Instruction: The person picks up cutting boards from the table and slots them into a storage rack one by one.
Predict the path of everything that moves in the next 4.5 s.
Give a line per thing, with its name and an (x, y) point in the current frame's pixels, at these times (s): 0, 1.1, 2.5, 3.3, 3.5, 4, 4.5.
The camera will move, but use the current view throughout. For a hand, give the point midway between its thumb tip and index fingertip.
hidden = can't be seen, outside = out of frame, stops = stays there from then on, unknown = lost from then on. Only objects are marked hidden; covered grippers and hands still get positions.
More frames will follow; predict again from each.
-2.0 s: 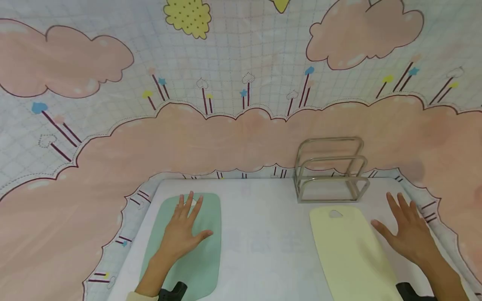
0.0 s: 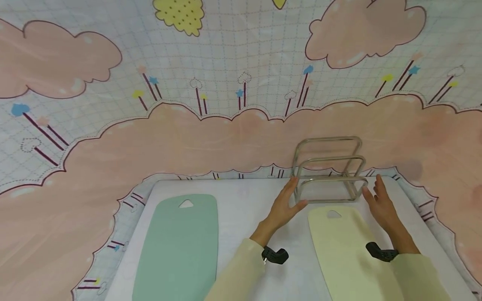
metal wire rack: (329, 170) (325, 171) (315, 174) (308, 175) (307, 176) (305, 177) (301, 177)
left hand: (297, 188) (300, 188) (291, 196) (287, 201) (286, 201) (283, 203) (280, 206)
right hand: (367, 181) (356, 183) unknown

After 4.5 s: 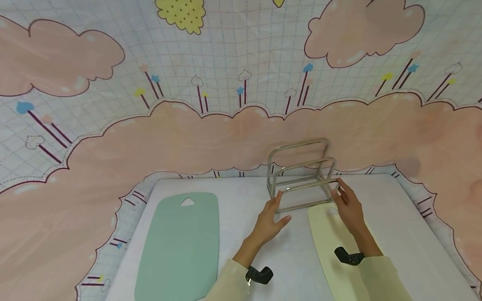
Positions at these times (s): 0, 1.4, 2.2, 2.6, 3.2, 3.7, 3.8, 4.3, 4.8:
metal wire rack: (301, 175) (291, 179) (285, 180) (282, 180) (277, 183) (273, 184) (273, 184) (270, 186) (269, 187)
left hand: (280, 203) (270, 209) (264, 211) (261, 212) (256, 215) (251, 217) (250, 217) (247, 217) (243, 217)
right hand: (330, 184) (320, 188) (314, 189) (311, 190) (307, 193) (303, 196) (303, 196) (300, 199) (297, 202)

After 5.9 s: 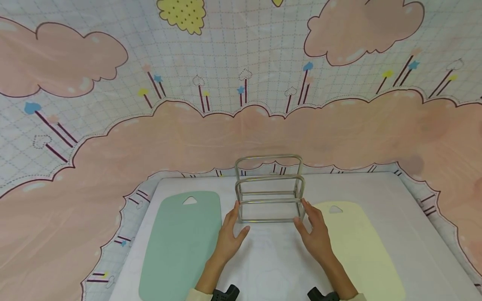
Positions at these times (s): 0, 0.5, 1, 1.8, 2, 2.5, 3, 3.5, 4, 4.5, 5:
left hand: (239, 214) (238, 213) (238, 213) (237, 215) (237, 215) (237, 217) (237, 220) (226, 222) (183, 230) (156, 233) (143, 233)
right hand: (293, 210) (293, 210) (293, 211) (293, 213) (294, 214) (293, 217) (292, 219) (293, 223) (258, 236) (228, 249) (213, 257)

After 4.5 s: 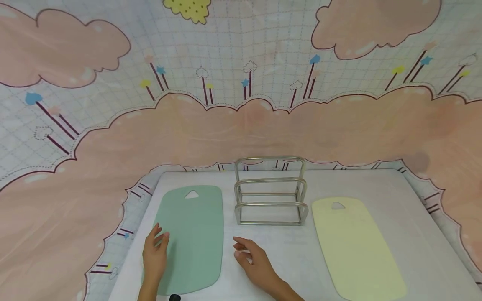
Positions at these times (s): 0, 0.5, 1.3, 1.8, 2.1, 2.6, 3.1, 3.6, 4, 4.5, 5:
green cutting board: (185, 238) (185, 238) (186, 238) (186, 238) (186, 240) (185, 240) (184, 240) (184, 235) (183, 233) (182, 230) (182, 229)
left hand: (158, 227) (145, 226) (150, 221) (147, 220) (148, 221) (150, 220) (144, 219) (142, 215) (138, 215) (135, 212) (136, 210)
right hand: (229, 244) (215, 251) (211, 249) (212, 248) (214, 248) (217, 246) (219, 237) (219, 231) (219, 228) (215, 225) (215, 225)

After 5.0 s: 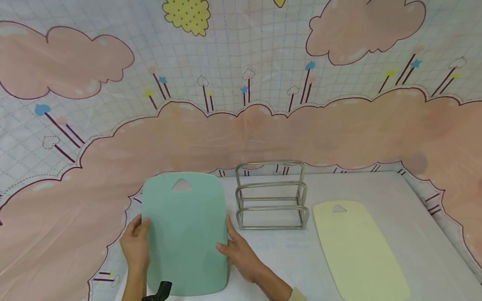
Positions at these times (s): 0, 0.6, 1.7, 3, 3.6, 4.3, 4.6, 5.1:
green cutting board: (185, 232) (184, 221) (182, 210) (178, 206) (176, 204) (174, 194) (175, 188) (187, 179)
left hand: (140, 216) (138, 212) (137, 209) (133, 217) (132, 218) (130, 212) (133, 207) (143, 197)
right hand: (218, 228) (219, 221) (223, 214) (219, 209) (218, 200) (218, 190) (220, 183) (227, 176)

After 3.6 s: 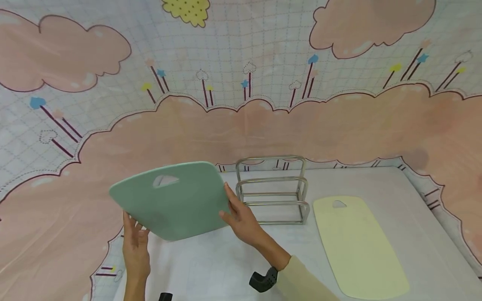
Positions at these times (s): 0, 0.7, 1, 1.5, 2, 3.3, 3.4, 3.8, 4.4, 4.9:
green cutting board: (175, 201) (174, 191) (175, 185) (186, 176) (196, 171) (205, 170) (205, 170) (209, 168) (218, 166) (220, 165)
left hand: (130, 215) (129, 209) (132, 204) (142, 194) (153, 186) (162, 182) (163, 182) (166, 181) (175, 178) (178, 177)
right hand: (218, 197) (218, 187) (221, 180) (227, 172) (235, 169) (244, 169) (244, 169) (248, 168) (255, 167) (258, 167)

